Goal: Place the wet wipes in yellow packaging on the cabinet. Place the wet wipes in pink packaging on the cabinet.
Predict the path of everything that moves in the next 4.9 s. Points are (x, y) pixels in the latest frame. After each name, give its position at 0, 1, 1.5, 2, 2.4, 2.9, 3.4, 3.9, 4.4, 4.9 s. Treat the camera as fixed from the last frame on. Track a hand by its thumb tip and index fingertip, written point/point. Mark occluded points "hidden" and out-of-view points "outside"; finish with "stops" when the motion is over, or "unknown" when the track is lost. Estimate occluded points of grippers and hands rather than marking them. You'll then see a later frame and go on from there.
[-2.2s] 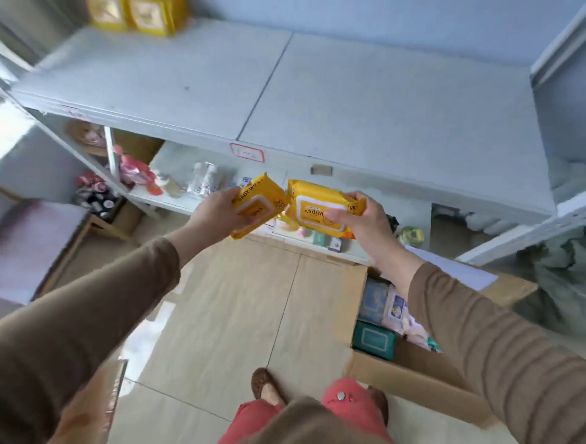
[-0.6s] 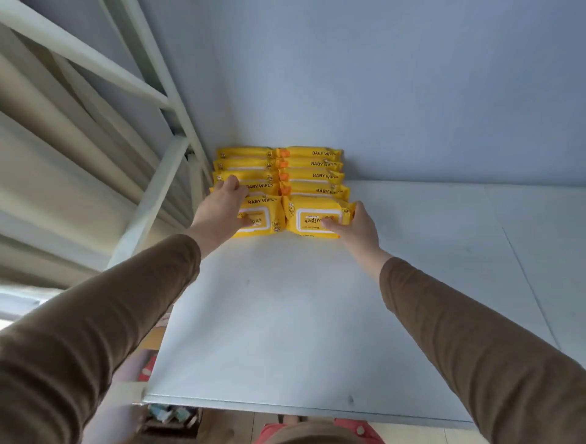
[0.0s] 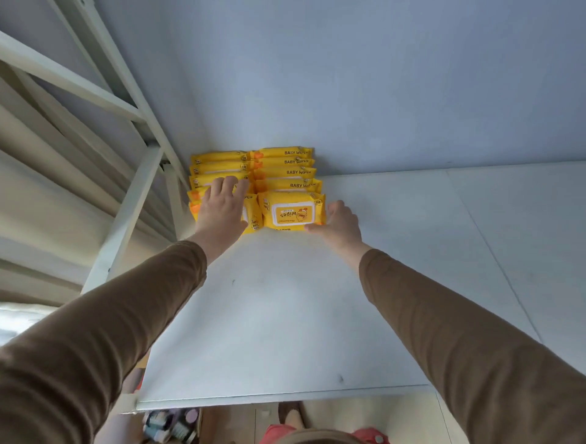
yellow wet wipes pack: (244, 213) hidden hidden hidden hidden hidden hidden hidden hidden (226, 215)
yellow wet wipes pack: (292, 211) hidden hidden hidden hidden hidden hidden hidden hidden (319, 209)
left hand: (243, 226)/(243, 187) outside outside outside outside outside outside outside outside outside
right hand: (305, 227)/(327, 213) outside outside outside outside outside outside outside outside outside

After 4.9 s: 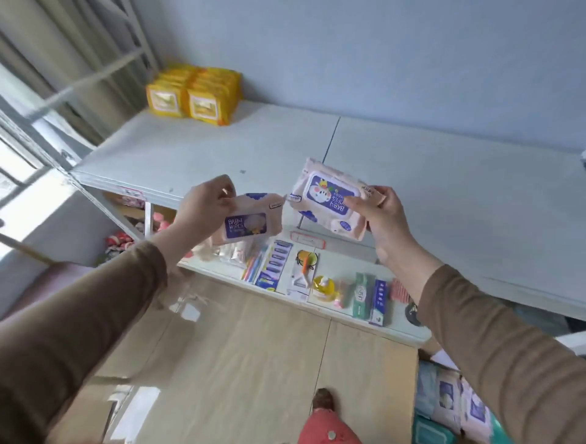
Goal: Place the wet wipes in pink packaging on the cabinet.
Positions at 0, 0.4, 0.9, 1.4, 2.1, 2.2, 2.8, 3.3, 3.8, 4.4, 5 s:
pink wet wipes pack: (249, 220) (252, 129) (260, 89) stops
pink wet wipes pack: (331, 199) (320, 138) (309, 100) (300, 106) (299, 98) (299, 97) (302, 101) stops
pink wet wipes pack: (476, 410) (476, 410) (476, 410) (476, 410) (476, 410) (476, 410) (476, 410) (476, 410) (476, 410) (476, 410) (486, 405)
left hand: (229, 203)/(232, 199) (237, 114)/(244, 116) (253, 79)/(255, 80) (256, 90)/(257, 77) (256, 89)/(256, 79) (256, 90)/(257, 78) (252, 93)/(256, 77) (321, 143)/(326, 131) (451, 291)/(463, 277) (488, 390)/(494, 379) (451, 394)/(460, 396)
right hand: (345, 201)/(362, 192) (327, 136)/(334, 132) (316, 99)/(323, 91) (301, 104)/(317, 105) (305, 102)/(316, 99) (298, 102)/(314, 97) (297, 109)/(324, 110) (351, 161)/(370, 149) (501, 338)/(518, 321) outside/(563, 438) (476, 418)/(483, 414)

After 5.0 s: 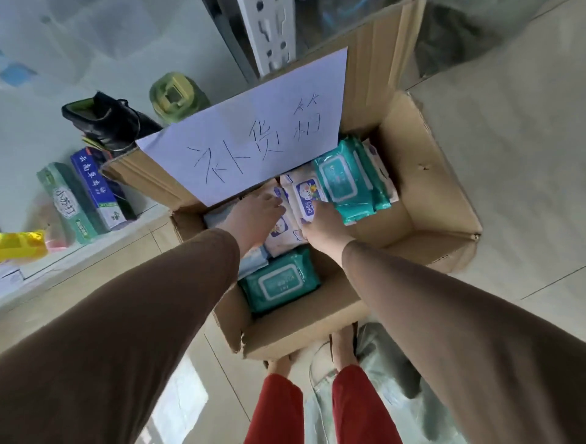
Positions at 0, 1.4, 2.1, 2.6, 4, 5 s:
pink wet wipes pack: (279, 224) (264, 259) hidden hidden hidden hidden
pink wet wipes pack: (307, 194) (304, 223) hidden hidden hidden hidden
left hand: (263, 222)/(280, 210) (238, 258)/(250, 244) unknown
right hand: (304, 221)/(315, 204) (317, 234)/(322, 233) unknown

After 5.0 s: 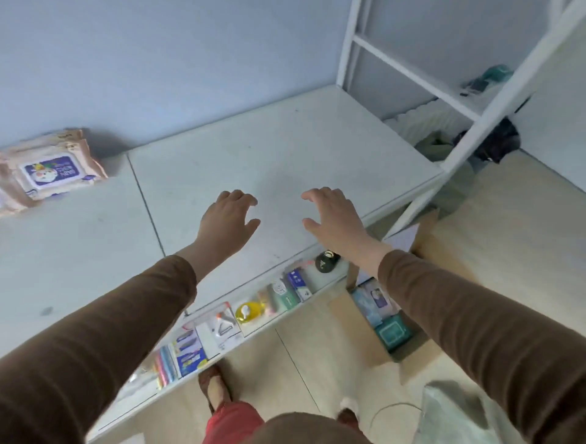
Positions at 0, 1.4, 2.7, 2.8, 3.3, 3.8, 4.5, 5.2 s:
pink wet wipes pack: (378, 298) (386, 294) (400, 306) (402, 302) (313, 321) (102, 300) outside outside
pink wet wipes pack: hidden (410, 279) (435, 286) (446, 285) (401, 283) (192, 241) (26, 164) (20, 172)
left hand: (257, 218)/(255, 201) (388, 294)/(388, 285) (393, 304)/(393, 299) (400, 302)/(394, 295) (312, 333)/(297, 327) (95, 313)/(73, 308) outside outside
right hand: (307, 217)/(305, 196) (416, 294)/(417, 292) (432, 294)/(428, 291) (445, 293)/(442, 288) (390, 275)/(392, 268) (208, 226)/(206, 211) (61, 168)/(71, 166) (47, 188)/(82, 165)

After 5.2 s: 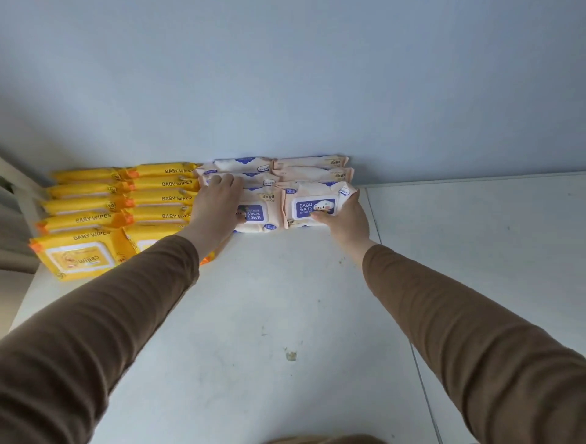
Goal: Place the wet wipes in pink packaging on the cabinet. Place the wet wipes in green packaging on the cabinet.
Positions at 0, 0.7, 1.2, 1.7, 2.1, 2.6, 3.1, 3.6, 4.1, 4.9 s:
left hand: (244, 217)/(238, 189) (407, 282)/(405, 252) outside outside outside outside outside outside outside outside
right hand: (309, 214)/(337, 196) (470, 297)/(475, 278) outside outside outside outside outside outside outside outside

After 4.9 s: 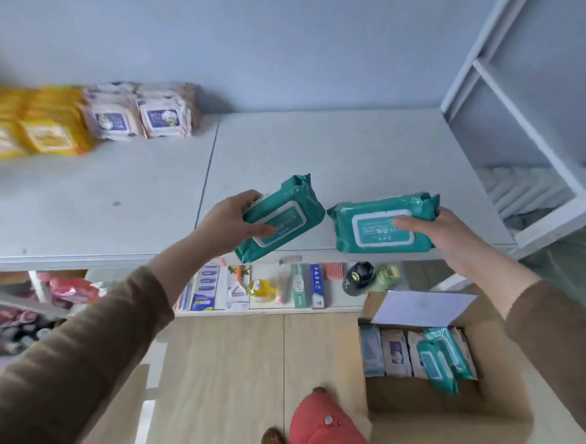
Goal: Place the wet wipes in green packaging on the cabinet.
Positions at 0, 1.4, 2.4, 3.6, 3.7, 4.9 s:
green wet wipes pack: (279, 219) (247, 98) (235, 98) hidden hidden hidden
green wet wipes pack: (384, 225) (301, 94) (291, 98) hidden hidden hidden
green wet wipes pack: (437, 366) (437, 366) (437, 366) (437, 366) (437, 366) (422, 380)
green wet wipes pack: (452, 352) (452, 352) (452, 352) (452, 352) (452, 352) (464, 374)
left hand: (272, 232)/(269, 212) (243, 107)/(243, 86) (274, 153)/(270, 139) (427, 375)/(431, 359) (429, 374)/(433, 356) (412, 382)/(411, 364)
right hand: (397, 229)/(389, 213) (308, 106)/(319, 96) (336, 168)/(344, 155) (484, 398)/(489, 389) (478, 390)/(483, 384) (461, 382)/(469, 374)

